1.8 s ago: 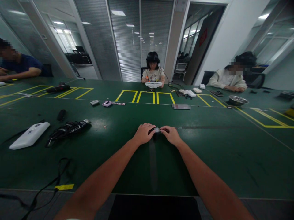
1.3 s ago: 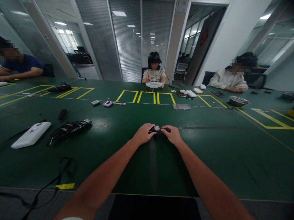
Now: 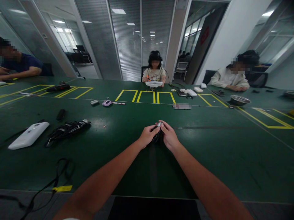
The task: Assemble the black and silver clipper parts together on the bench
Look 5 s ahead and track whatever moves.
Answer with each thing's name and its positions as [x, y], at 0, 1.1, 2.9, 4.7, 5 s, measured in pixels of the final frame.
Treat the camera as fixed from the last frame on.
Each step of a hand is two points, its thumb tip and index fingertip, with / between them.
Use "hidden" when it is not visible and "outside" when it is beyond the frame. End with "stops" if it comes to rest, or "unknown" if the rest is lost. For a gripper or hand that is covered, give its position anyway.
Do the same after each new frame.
black and silver corded clipper: [158, 132] [167, 131] hidden [241, 140] [241, 140]
left hand: [160, 128]/[161, 126] [151, 124]/[150, 120] [150, 126]/[151, 127] [111, 121]/[106, 118] unknown
right hand: [161, 125]/[160, 121] [171, 121]/[171, 120] unknown

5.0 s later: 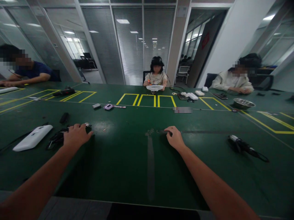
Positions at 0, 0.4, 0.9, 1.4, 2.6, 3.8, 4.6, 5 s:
black and silver corded clipper: [83, 128] [81, 129] [80, 129] [80, 128] [157, 136] [157, 134] stops
right hand: [168, 133]/[164, 131] [169, 134]/[165, 132] [169, 134]/[165, 133] [169, 134]/[165, 133] [162, 138]/[159, 135] [159, 139]/[157, 135] [160, 138]/[157, 135] [160, 137]/[158, 137]

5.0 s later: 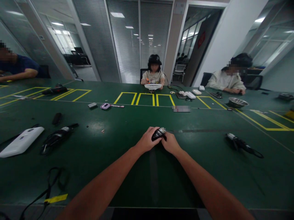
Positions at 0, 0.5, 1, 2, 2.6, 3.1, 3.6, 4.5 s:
left hand: [160, 139]/[160, 128] [156, 133]/[155, 124] [157, 135]/[156, 124] [154, 141]/[158, 131] [132, 123]/[130, 119] [94, 129]/[93, 128] [88, 128]/[87, 128] [92, 126]/[93, 128]
right hand: [162, 137]/[160, 137] [159, 136]/[157, 138] [159, 134]/[159, 134] [171, 133]/[170, 130] [171, 133]/[170, 128] [171, 133]/[169, 130] stops

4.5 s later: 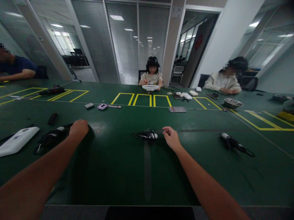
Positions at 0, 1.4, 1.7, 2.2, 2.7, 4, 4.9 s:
black and silver corded clipper: [147, 135] [149, 134] [150, 135] [150, 136] [150, 136] [151, 129] [150, 129]
left hand: [87, 126]/[88, 127] [153, 133]/[153, 131] [152, 134]/[152, 129] [152, 141]/[152, 133] [152, 140]/[152, 133] [152, 132]/[151, 126] [149, 133]/[150, 125]
right hand: [165, 133]/[162, 130] [154, 136]/[151, 133] [159, 132]/[158, 132] [158, 136]/[158, 136] [158, 137]/[157, 138] [157, 128]/[156, 130] [158, 129]/[155, 127]

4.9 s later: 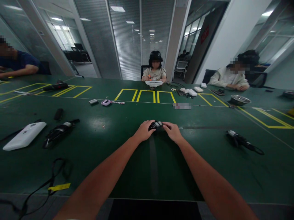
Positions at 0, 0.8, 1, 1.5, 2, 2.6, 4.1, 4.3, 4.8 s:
black and silver corded clipper: [155, 125] [160, 128] [161, 131] [163, 131] [182, 130] hidden [232, 134] stops
left hand: [155, 129]/[155, 121] [163, 127]/[164, 125] [163, 128]/[165, 126] [165, 129]/[167, 127] [154, 123]/[156, 126] [155, 125]/[155, 130] stops
right hand: [164, 126]/[161, 123] [167, 121]/[164, 117] [166, 121]/[164, 118] [168, 120]/[167, 119] [184, 117]/[185, 117] [217, 131]/[217, 131] [184, 120]/[181, 118] [165, 126]/[160, 126] [173, 129]/[169, 131]

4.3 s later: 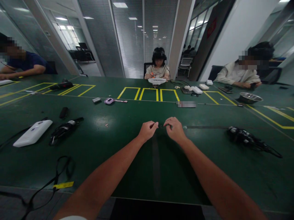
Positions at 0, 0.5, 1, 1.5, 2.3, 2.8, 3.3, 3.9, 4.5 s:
black and silver corded clipper: [64, 130] [64, 130] [64, 130] [64, 130] [66, 124] [128, 109] [156, 129] stops
left hand: [158, 123]/[158, 128] [159, 124]/[159, 129] [157, 124]/[156, 129] [115, 116]/[112, 113] [74, 123]/[63, 120] [133, 113]/[128, 103] [156, 133]/[157, 124] stops
right hand: [169, 125]/[163, 126] [177, 128]/[173, 131] [176, 128]/[172, 130] [175, 128]/[172, 131] [175, 129]/[171, 131] [175, 128]/[171, 131] [174, 128]/[170, 129] [169, 130]/[164, 128] [167, 132]/[163, 129]

